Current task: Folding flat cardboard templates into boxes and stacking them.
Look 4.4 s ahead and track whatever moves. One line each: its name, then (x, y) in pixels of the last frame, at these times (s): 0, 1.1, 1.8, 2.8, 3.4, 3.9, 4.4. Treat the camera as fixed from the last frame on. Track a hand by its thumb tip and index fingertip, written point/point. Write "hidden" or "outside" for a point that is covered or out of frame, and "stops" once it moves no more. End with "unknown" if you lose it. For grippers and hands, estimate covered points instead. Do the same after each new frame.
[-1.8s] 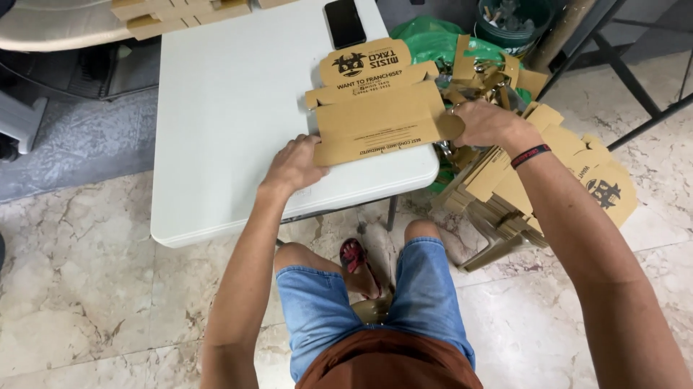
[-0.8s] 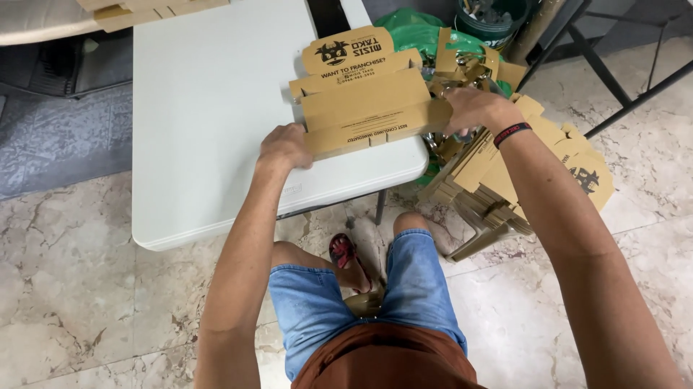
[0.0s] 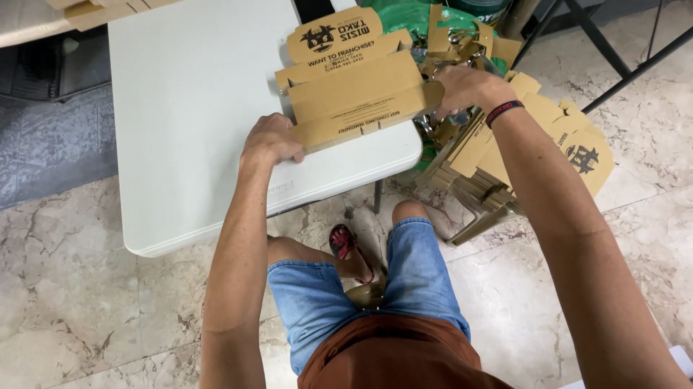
partly folded printed cardboard templates: (352, 83) (344, 83) (315, 91) stops
bundle of flat printed cardboard templates: (547, 132) (547, 132) (548, 140) (546, 134) (549, 133) (593, 121) (534, 99)
left hand: (297, 164)/(292, 143) (292, 159)/(273, 111) (477, 175)/(453, 140) (481, 162)/(461, 142) (480, 162)/(460, 141) (483, 164)/(481, 121) (414, 130)/(347, 42)
right hand: (436, 119)/(436, 83) (432, 115)/(435, 75) (579, 180)/(585, 199) (579, 170)/(592, 184) (587, 157)/(595, 167) (620, 157)/(625, 149) (622, 112)/(616, 95)

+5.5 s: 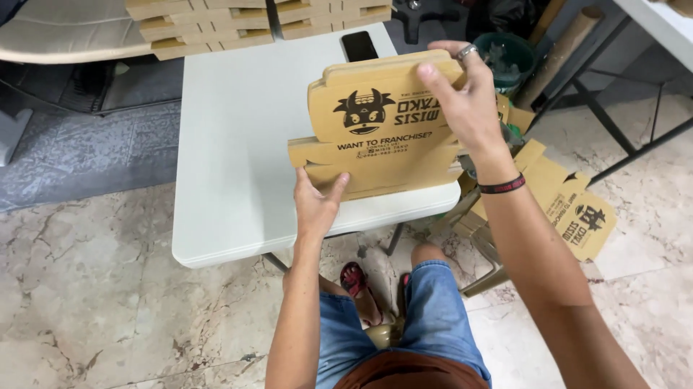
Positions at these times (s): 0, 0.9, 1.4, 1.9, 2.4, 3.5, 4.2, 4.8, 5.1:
bundle of flat printed cardboard templates: (384, 135) (390, 140) (383, 138) (396, 163) (394, 220) (369, 284) (329, 325) (347, 327) (351, 331)
left hand: (347, 173)/(320, 158) (380, 303)/(400, 294) (344, 263)/(324, 265) (372, 266)/(365, 234) (341, 249)/(319, 244) (325, 274)/(321, 273) (275, 307)/(280, 291) (279, 324)/(264, 306) (342, 266)/(335, 250)
right hand: (422, 68)/(428, 52) (381, 112)/(405, 69) (378, 111)/(388, 88) (401, 143)/(445, 130) (447, 177)/(479, 184) (433, 256)/(441, 255) (354, 268)/(385, 279) (354, 300)/(393, 292) (345, 311)/(377, 307)

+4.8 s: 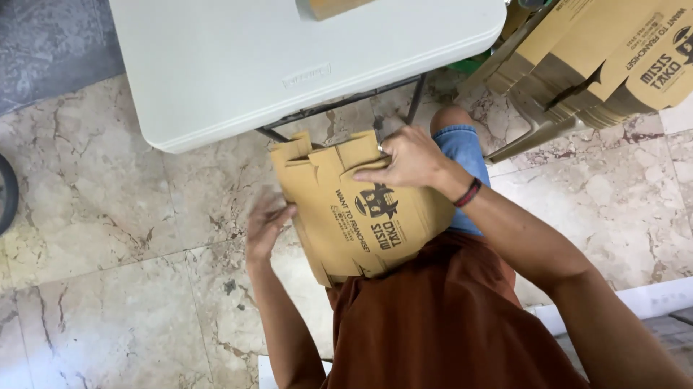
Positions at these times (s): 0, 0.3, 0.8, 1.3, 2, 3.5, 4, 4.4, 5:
bundle of flat printed cardboard templates: (352, 211) (353, 217) (354, 218) (351, 220) (353, 221) (358, 239) (360, 240) (360, 239) (355, 226)
left hand: (288, 209)/(272, 192) (334, 147)/(328, 127) (328, 162)/(312, 197) (304, 165)/(308, 200) (313, 152)/(326, 172) (265, 216)/(291, 237) (267, 217)/(294, 238) (268, 218)/(292, 239) (271, 202)/(286, 229)
right hand: (358, 182)/(403, 171) (346, 196)/(384, 189) (348, 203)/(384, 190) (346, 217)/(378, 198) (338, 217)/(372, 200) (426, 235)/(414, 229) (424, 230)/(417, 227) (418, 220)/(423, 220) (419, 232)/(400, 209)

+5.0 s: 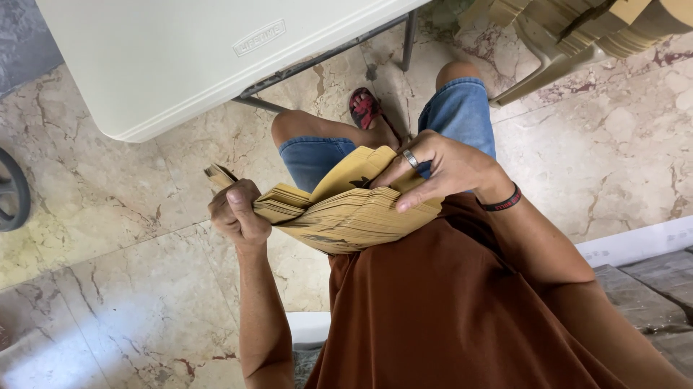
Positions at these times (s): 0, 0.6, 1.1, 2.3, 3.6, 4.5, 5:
left hand: (233, 192)/(258, 215) (234, 190)/(259, 214) (236, 189)/(260, 210) (234, 193)/(258, 216) (231, 207)/(255, 226) (232, 204)/(255, 225) (233, 201)/(247, 227)
right hand: (396, 212)/(374, 188) (383, 181)/(354, 144) (389, 209)/(364, 183) (386, 219)/(365, 191) (384, 206)/(363, 188) (384, 224)/(359, 189) (375, 176)/(346, 181)

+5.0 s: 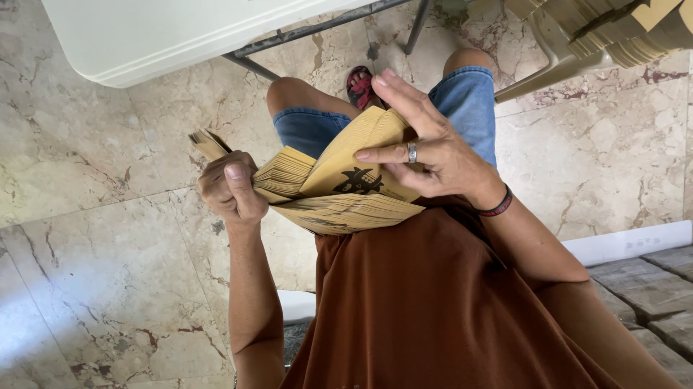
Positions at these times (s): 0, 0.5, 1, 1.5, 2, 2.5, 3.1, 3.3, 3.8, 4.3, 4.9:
right hand: (386, 154)/(358, 155) (383, 201)/(361, 153) (369, 163)/(366, 140) (378, 214)/(350, 160) (377, 199)/(350, 158) (369, 156)/(339, 164) (372, 212)/(345, 166) (372, 209)/(344, 164) (357, 163)/(341, 159) (378, 232)/(343, 172) (376, 212)/(346, 169)

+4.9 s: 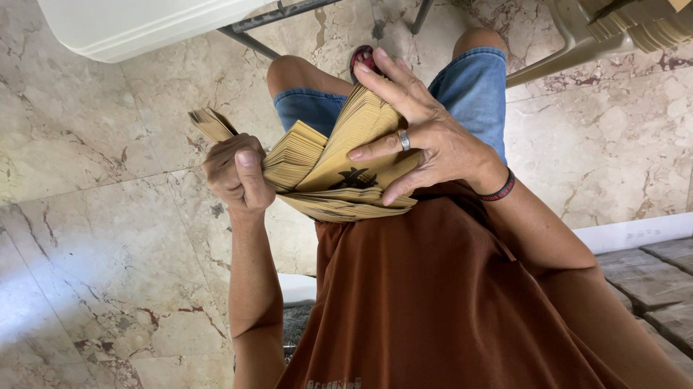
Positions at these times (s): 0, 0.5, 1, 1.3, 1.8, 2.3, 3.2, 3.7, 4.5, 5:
left hand: (244, 149)/(251, 179) (246, 162)/(251, 189) (248, 161)/(253, 190) (250, 157)/(256, 184) (250, 157)/(256, 186) (251, 162)/(256, 190) (254, 152)/(260, 180) (257, 162)/(259, 188) stops
right hand: (381, 200)/(352, 155) (385, 205)/(355, 163) (368, 167)/(359, 142) (374, 178)/(347, 175) (376, 226)/(346, 177) (378, 221)/(348, 178) (379, 225)/(340, 178) (372, 221)/(346, 183) (374, 212)/(348, 183) (360, 193)/(346, 184)

